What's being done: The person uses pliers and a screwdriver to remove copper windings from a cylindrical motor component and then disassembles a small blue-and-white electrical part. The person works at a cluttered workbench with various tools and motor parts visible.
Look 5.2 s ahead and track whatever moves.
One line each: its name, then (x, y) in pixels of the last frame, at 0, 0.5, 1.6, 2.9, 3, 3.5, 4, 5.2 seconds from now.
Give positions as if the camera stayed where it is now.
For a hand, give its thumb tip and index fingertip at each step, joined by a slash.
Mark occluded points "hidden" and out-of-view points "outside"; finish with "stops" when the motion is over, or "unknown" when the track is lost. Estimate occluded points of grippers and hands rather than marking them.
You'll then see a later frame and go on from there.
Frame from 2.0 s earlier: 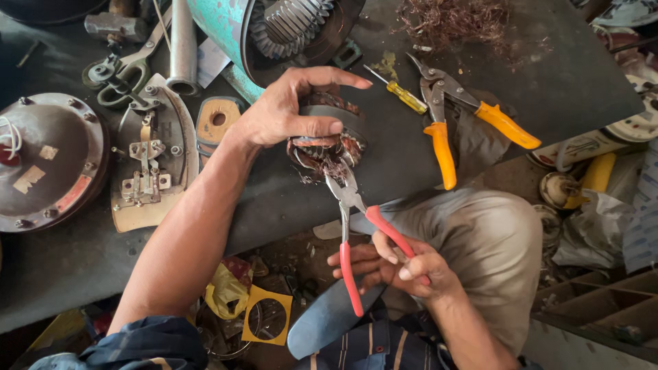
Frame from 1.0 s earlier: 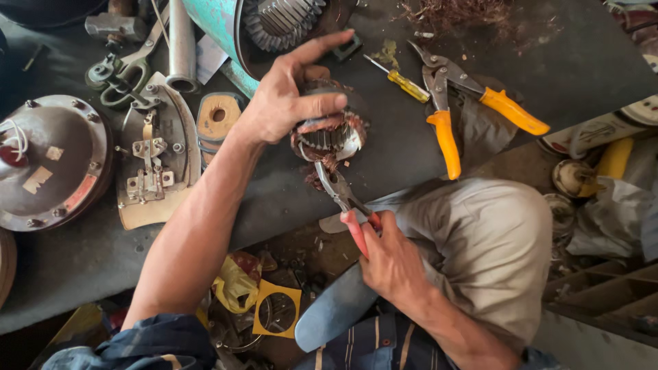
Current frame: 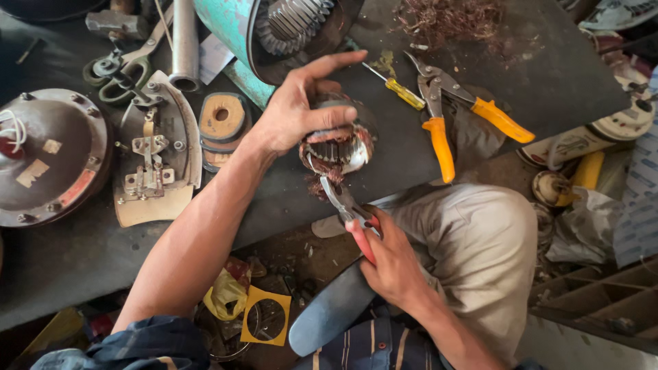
motor stator with copper windings: (337, 141) (337, 141) (350, 141) (346, 135) (347, 134) (345, 137) (346, 135) (349, 132)
red-handled pliers: (350, 213) (410, 232) (451, 78) stops
left hand: (360, 121)/(364, 50) (359, 127)/(376, 77) (349, 106)/(362, 60) (339, 156)/(377, 72) (345, 154)/(379, 84) (348, 158)/(381, 103) (354, 156)/(386, 98) (360, 150)/(388, 93)
right hand: (369, 259)/(355, 220) (437, 302)/(423, 280) (354, 187)/(377, 109) (366, 149)/(364, 124) (374, 146)/(365, 124) (359, 181)/(357, 159) (364, 174)/(359, 167) (353, 178)/(348, 169)

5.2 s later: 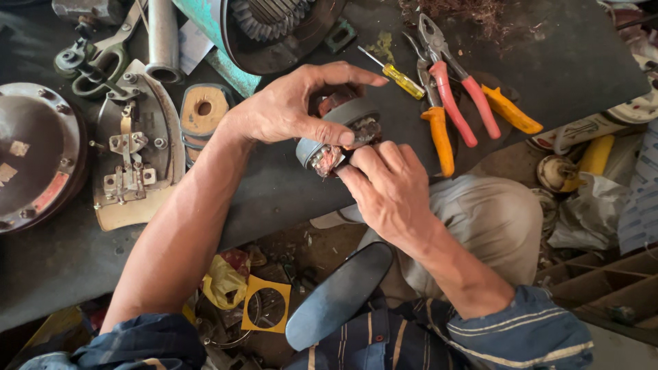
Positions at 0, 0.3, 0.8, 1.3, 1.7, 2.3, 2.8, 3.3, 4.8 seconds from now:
motor stator with copper windings: (339, 129) (334, 128) (328, 119) (325, 115) (325, 118) (321, 122) (325, 131) (334, 140) (331, 137)
red-handled pliers: (452, 70) (452, 70) (452, 70) (452, 70) (452, 70) (452, 70) (452, 70) (452, 70) (556, 74)
small yellow screwdriver: (396, 76) (396, 76) (390, 88) (394, 168) (368, 166) (354, 168) (362, 221) (411, 78) (366, 82)
left hand: (352, 150)/(383, 85) (342, 134)/(377, 81) (317, 80)/(353, 63) (311, 73)/(350, 65) (312, 80)/(351, 69) (313, 84)/(349, 64) (324, 103)/(361, 77) (334, 157)/(383, 97) (339, 140)/(377, 95)
right hand: (346, 178)/(340, 169) (399, 121)/(398, 109) (405, 97)/(403, 81) (383, 170)/(377, 156) (359, 165)/(355, 149) (347, 172)/(346, 154) (366, 224)/(359, 216) (432, 97)/(432, 62) (556, 146)/(547, 114)

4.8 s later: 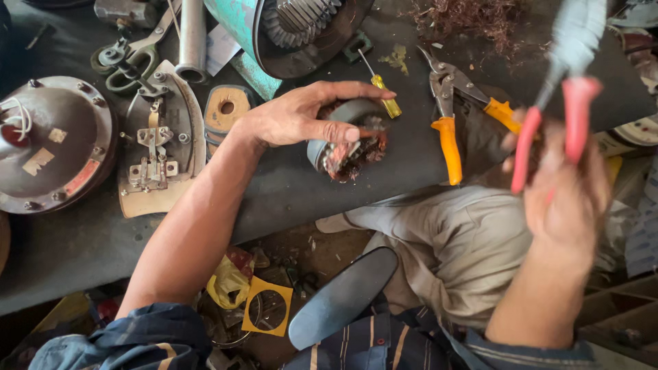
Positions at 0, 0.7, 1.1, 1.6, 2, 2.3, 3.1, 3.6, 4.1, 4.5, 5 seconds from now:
red-handled pliers: (562, 87) (400, 204) (400, 200) (389, 203) (386, 205) (383, 206) (397, 195) (383, 214) (389, 201) (398, 198) (389, 200)
left hand: (356, 140)/(392, 102) (357, 123)/(383, 97) (360, 127)/(389, 96) (363, 134)/(393, 97) (367, 122)/(397, 77) (366, 129)/(398, 74) (374, 137)/(400, 73) (371, 140)/(398, 63) (368, 133)/(396, 61) (373, 140)/(398, 60) (369, 137)/(397, 54)
right hand: (562, 157)/(554, 126) (407, 233)/(404, 211) (405, 224)/(403, 199) (402, 226)/(393, 207) (405, 254)/(404, 250) (391, 251)/(381, 240) (431, 225)/(427, 229) (404, 254)/(394, 248) (414, 225)/(413, 210) (424, 235)/(417, 233) (405, 239)/(400, 218)

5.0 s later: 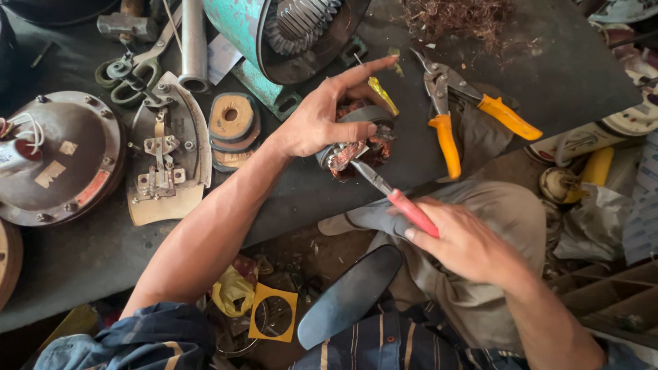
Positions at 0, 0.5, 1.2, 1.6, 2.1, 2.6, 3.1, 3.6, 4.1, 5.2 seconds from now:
red-handled pliers: (393, 195) (396, 193) (392, 201) (391, 202) (391, 201) (380, 194) (382, 186) (386, 197) (387, 198) (384, 186)
left hand: (371, 136)/(394, 56) (368, 136)/(389, 58) (368, 136)/(391, 59) (373, 142)/(394, 53) (368, 135)/(387, 54) (370, 135)/(388, 53) (368, 135)/(388, 50) (367, 135)/(389, 53) (370, 136)/(391, 49) (371, 130)/(392, 41)
right hand: (410, 234)/(403, 214) (422, 233)/(413, 227) (409, 233)/(404, 206) (403, 243)/(394, 241) (410, 234)/(419, 223) (405, 221)/(403, 210) (398, 226)/(392, 211) (414, 229)/(410, 216) (400, 236)/(395, 220) (404, 223)/(400, 217)

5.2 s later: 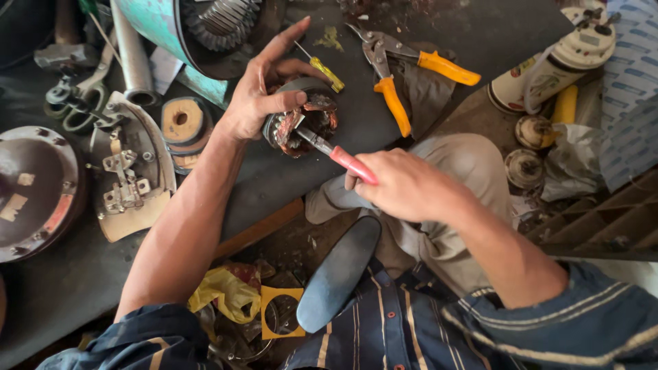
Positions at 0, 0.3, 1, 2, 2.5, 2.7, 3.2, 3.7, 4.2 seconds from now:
red-handled pliers: (337, 154) (330, 156) (341, 167) (344, 155) (323, 160) (324, 153) (345, 188) (325, 165) (323, 147)
left hand: (306, 100)/(308, 13) (298, 90)/(304, 11) (319, 116)/(322, 15) (313, 108)/(309, 10) (302, 95)/(304, 6) (304, 95)/(308, 8) (309, 106)/(319, 26) (300, 101)/(314, 29) (295, 91)/(308, 21)
right hand: (363, 184)/(359, 181) (349, 174)/(359, 170) (359, 199)/(350, 193) (363, 184)/(354, 184) (342, 183)/(332, 175) (348, 169)/(329, 156) (383, 227)/(353, 211) (372, 186)/(326, 177) (358, 164)/(322, 144)

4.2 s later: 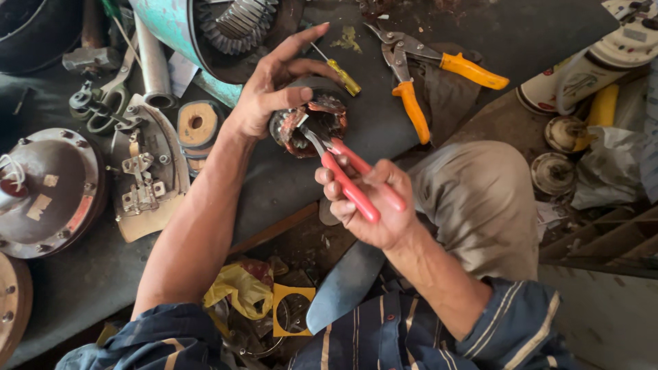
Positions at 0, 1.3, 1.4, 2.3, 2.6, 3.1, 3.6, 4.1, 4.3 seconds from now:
motor stator with copper windings: (309, 117) (314, 119) (312, 115) (331, 103) (332, 107) (331, 105) (331, 107) (334, 110) (337, 111)
red-handled pliers: (335, 156) (390, 54) (374, 47) stops
left hand: (308, 99)/(324, 25) (315, 98)/(329, 40) (312, 93)/(324, 42) (314, 112)/(330, 50) (314, 124)/(329, 52) (314, 114)/(329, 43) (313, 130)/(322, 59) (315, 129)/(314, 52) (308, 127)/(319, 54)
right hand: (371, 174)/(335, 153) (396, 86)/(403, 58) (378, 80)/(385, 42) (361, 100)/(353, 61) (362, 102)/(345, 63) (363, 99)/(348, 62) (340, 138)/(344, 63) (320, 146)/(326, 79) (325, 149)/(332, 80)

